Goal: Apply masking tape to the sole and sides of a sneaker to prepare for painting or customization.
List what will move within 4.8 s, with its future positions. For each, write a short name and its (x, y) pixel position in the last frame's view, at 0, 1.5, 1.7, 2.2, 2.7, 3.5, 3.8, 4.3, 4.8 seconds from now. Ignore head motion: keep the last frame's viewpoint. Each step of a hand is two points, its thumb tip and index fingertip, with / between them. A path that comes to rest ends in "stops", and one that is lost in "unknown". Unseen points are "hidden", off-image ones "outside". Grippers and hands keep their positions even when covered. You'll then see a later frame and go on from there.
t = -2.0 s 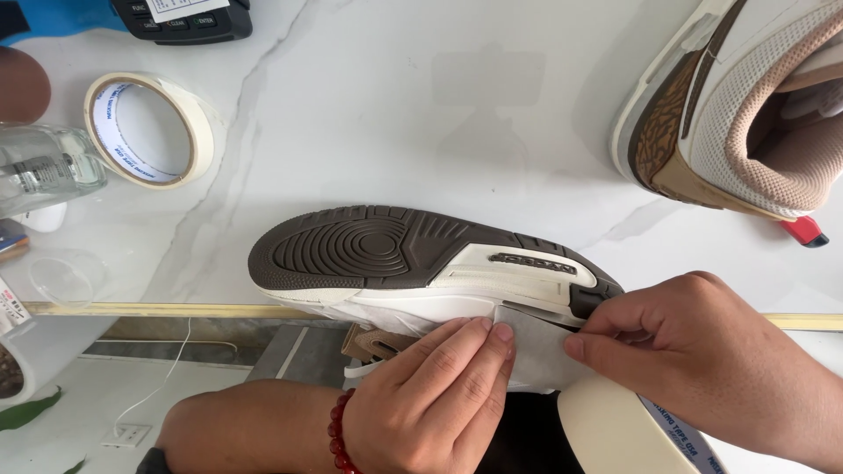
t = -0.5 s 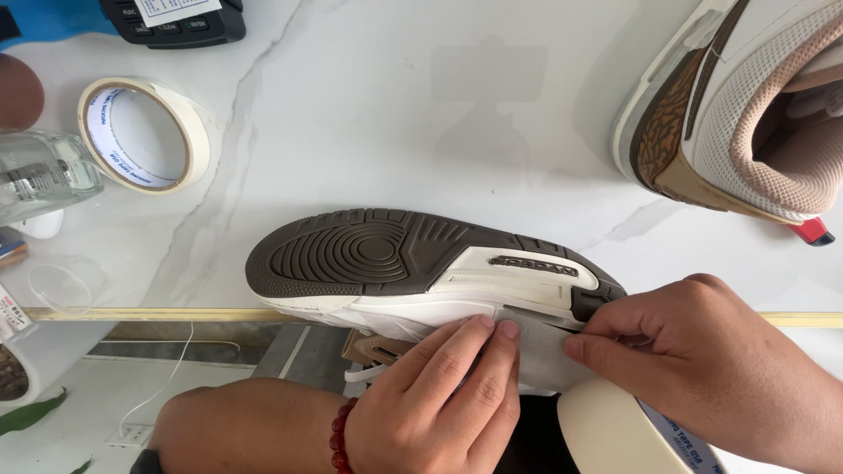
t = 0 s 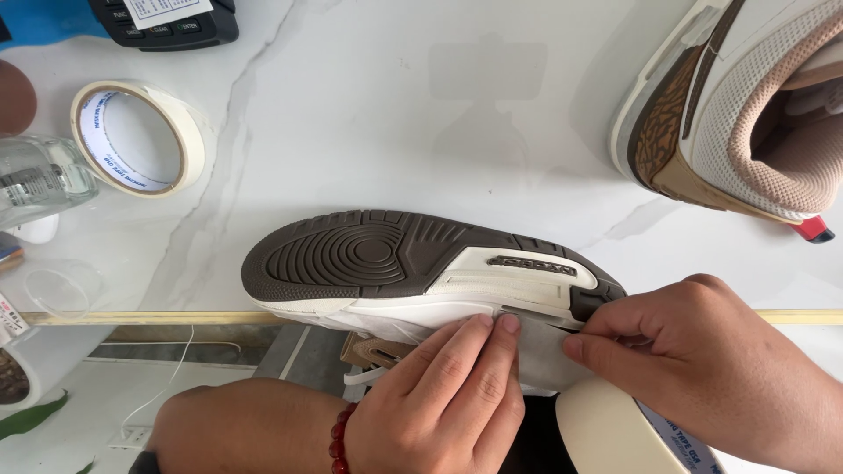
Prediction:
wide roll of masking tape: (632, 432) (630, 431) (623, 428) (601, 415) (600, 422) (649, 421) (636, 420) (628, 415) (636, 412)
left hand: (499, 358)/(495, 347) (521, 338)/(543, 318) (524, 344)/(539, 325) (517, 352)/(532, 331) (515, 352)/(528, 322) (502, 368)/(528, 318) (498, 358)/(528, 320) (505, 348)/(519, 336) (492, 368)/(493, 351)
right hand: (581, 349)/(600, 384) (572, 347)/(593, 379) (577, 342)/(605, 376) (626, 454)/(595, 377) outside/(616, 434) outside/(639, 428) outside/(638, 431) outside/(631, 427) (711, 467)/(643, 431)

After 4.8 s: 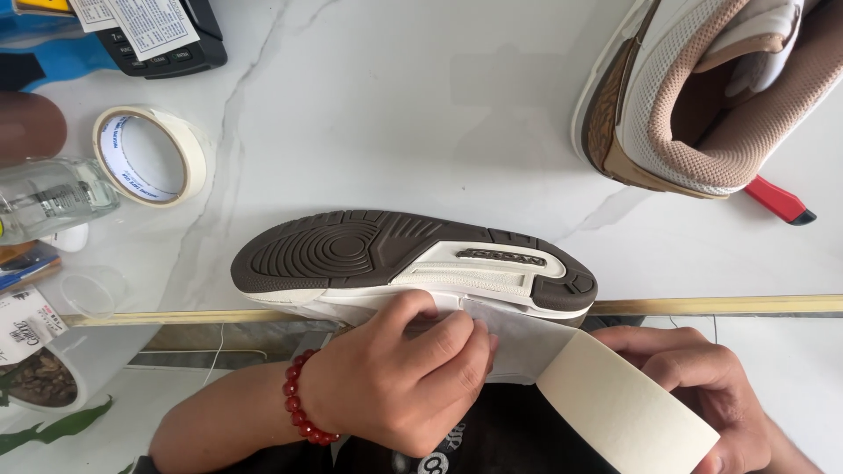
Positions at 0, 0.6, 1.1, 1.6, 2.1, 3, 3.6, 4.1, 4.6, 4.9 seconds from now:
white sneaker with dark brown sole: (411, 274) (410, 276) (407, 277) (407, 276) (400, 279) (414, 309) (436, 324) (391, 397) (408, 348) (417, 434)
wide roll of masking tape: (627, 403) (624, 400) (615, 405) (613, 395) (624, 389) (652, 402) (647, 395) (573, 418) (617, 415) (706, 429)
left hand: (470, 352)/(472, 336) (493, 370)/(458, 359) (500, 349)/(507, 333) (509, 346)/(526, 326) (510, 354)/(529, 336) (518, 347)/(501, 261) (436, 348)/(516, 261) (454, 400)/(470, 318) (462, 373)/(532, 266) (517, 449)/(576, 289)
right hand: (698, 456)/(637, 424) (700, 453)/(635, 414) (678, 462)/(633, 404) (676, 450)/(639, 382) (683, 431)/(652, 375) (757, 445)/(683, 382) (734, 441)/(683, 384) (642, 436)/(609, 393) (699, 462)/(654, 390) outside/(741, 395)

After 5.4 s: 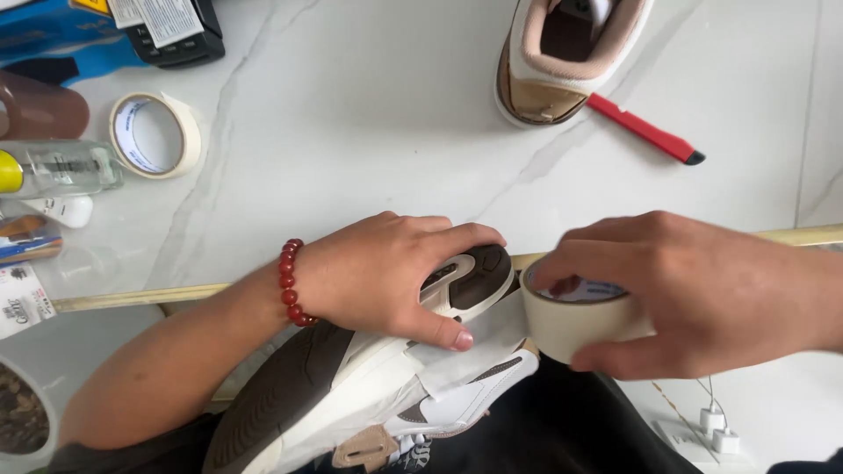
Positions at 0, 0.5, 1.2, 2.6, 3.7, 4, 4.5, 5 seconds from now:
white sneaker with dark brown sole: (375, 375) (334, 372) (351, 365) (369, 369) (406, 358) (418, 357) (408, 354) (413, 360)
wide roll of masking tape: (586, 313) (559, 350) (562, 371) (576, 381) (583, 397) (577, 397) (554, 400) (555, 403)
left hand: (462, 347)/(492, 243) (443, 351)/(478, 278) (451, 360)/(497, 296) (462, 384)/(518, 303) (469, 348)/(518, 309) (479, 352)/(523, 311) (470, 363)/(508, 319) (473, 392)/(516, 315)
right hand: (551, 371)/(516, 285) (536, 364)/(515, 334) (537, 361)/(540, 355) (531, 368)/(531, 376) (526, 357)/(534, 369) (533, 361)/(553, 372) (524, 380)/(516, 377) (528, 397)/(545, 398)

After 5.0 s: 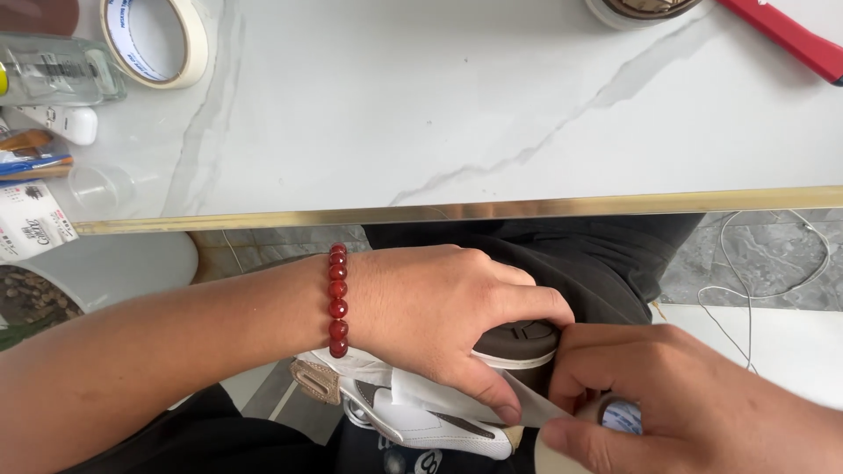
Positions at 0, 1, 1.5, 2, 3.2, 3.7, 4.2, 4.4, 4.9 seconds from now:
white sneaker with dark brown sole: (435, 379) (438, 376) (441, 377) (440, 376) (446, 373) (440, 372) (443, 370) (446, 371) (466, 428)
wide roll of masking tape: (599, 437) (626, 431) (634, 432) (639, 428) (639, 433) (632, 434) (637, 441) (637, 443) outside
left hand: (508, 433)/(559, 329) (502, 404)/(556, 336) (485, 384)/(556, 333) (488, 383)/(557, 320) (497, 385)/(564, 328) (517, 384)/(537, 338) (492, 394)/(555, 346) (495, 392)/(552, 353) (543, 436)/(572, 385)
right hand: (568, 429)/(585, 426) (555, 402)/(578, 405) (560, 395)/(574, 398) (560, 389)/(578, 398) (568, 387)/(590, 395) (541, 377)/(579, 386) (556, 401)/(580, 389) (554, 401)/(577, 390) (583, 428)/(605, 420)

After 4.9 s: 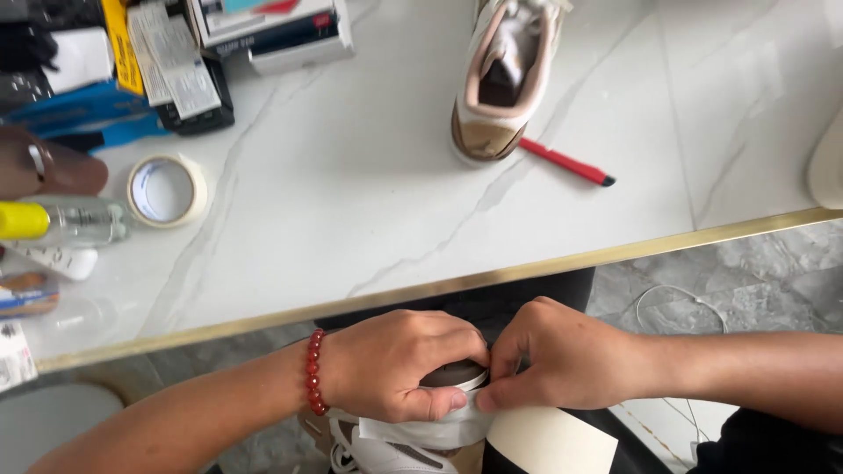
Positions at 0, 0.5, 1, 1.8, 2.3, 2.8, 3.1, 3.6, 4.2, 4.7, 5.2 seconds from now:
white sneaker with dark brown sole: (402, 415) (399, 416) (395, 427) (392, 416) (395, 411) (400, 400) (401, 393) (404, 391) (410, 390) (404, 392) (406, 398)
wide roll of masking tape: (551, 444) (571, 467) (547, 464) (545, 460) (548, 461) (544, 453) stops
left hand: (453, 406)/(474, 374) (472, 447)/(477, 398) (442, 464)/(470, 404) (431, 450)/(463, 399) (419, 418)/(463, 392) (429, 428)/(463, 389) (425, 426)/(462, 388) (435, 428)/(459, 384) (448, 427)/(462, 384) (399, 416)/(453, 384) (404, 421)/(456, 383)
right hand: (485, 404)/(505, 403) (523, 469)/(505, 446) (499, 445)/(504, 449) (498, 444)/(508, 446) (499, 440)/(515, 450) (495, 435)/(508, 440) (496, 438)/(501, 441) (492, 427)/(502, 431) (479, 426)/(492, 423) stops

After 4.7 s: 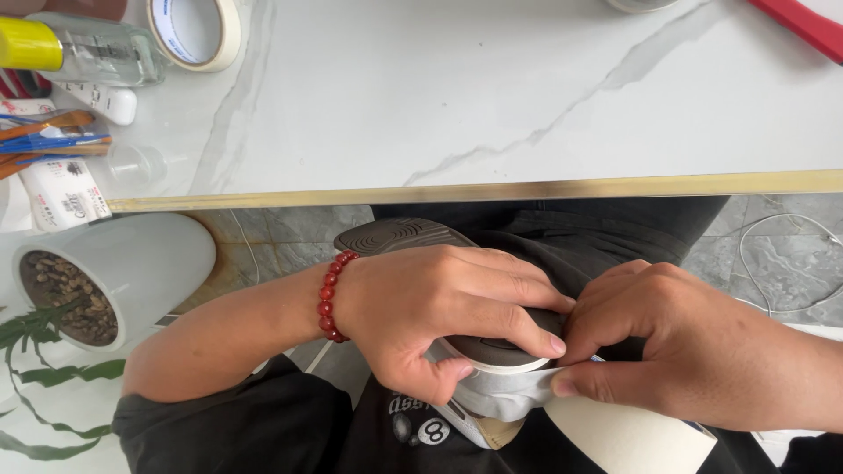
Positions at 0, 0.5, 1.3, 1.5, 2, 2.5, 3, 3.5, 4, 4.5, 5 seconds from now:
white sneaker with dark brown sole: (468, 342) (468, 345) (470, 341) (469, 342) (468, 345) (437, 352) (413, 338) (427, 328) (427, 319) stops
wide roll of masking tape: (627, 429) (629, 427) (622, 433) (622, 432) (615, 436) (564, 430) (549, 428) (534, 421) (542, 403) (556, 384) (597, 393)
left hand: (457, 366)/(538, 352) (461, 367)/(540, 346) (488, 397)/(529, 362) (489, 396)/(527, 361) (492, 413)/(524, 364) (438, 371)/(450, 340) (449, 412)/(422, 356) (460, 415)/(428, 355) (450, 406)/(456, 360) (444, 392)/(448, 349) (447, 397)/(454, 360)
right hand: (565, 393)/(570, 387) (553, 389)/(558, 383) (569, 398)/(570, 400) (568, 398)/(572, 404) (554, 390)/(561, 392) (502, 364)/(533, 375) (495, 382)/(520, 392) (489, 375)/(519, 379) (503, 358)/(508, 340) (632, 445)/(570, 349) (532, 387)/(512, 309)

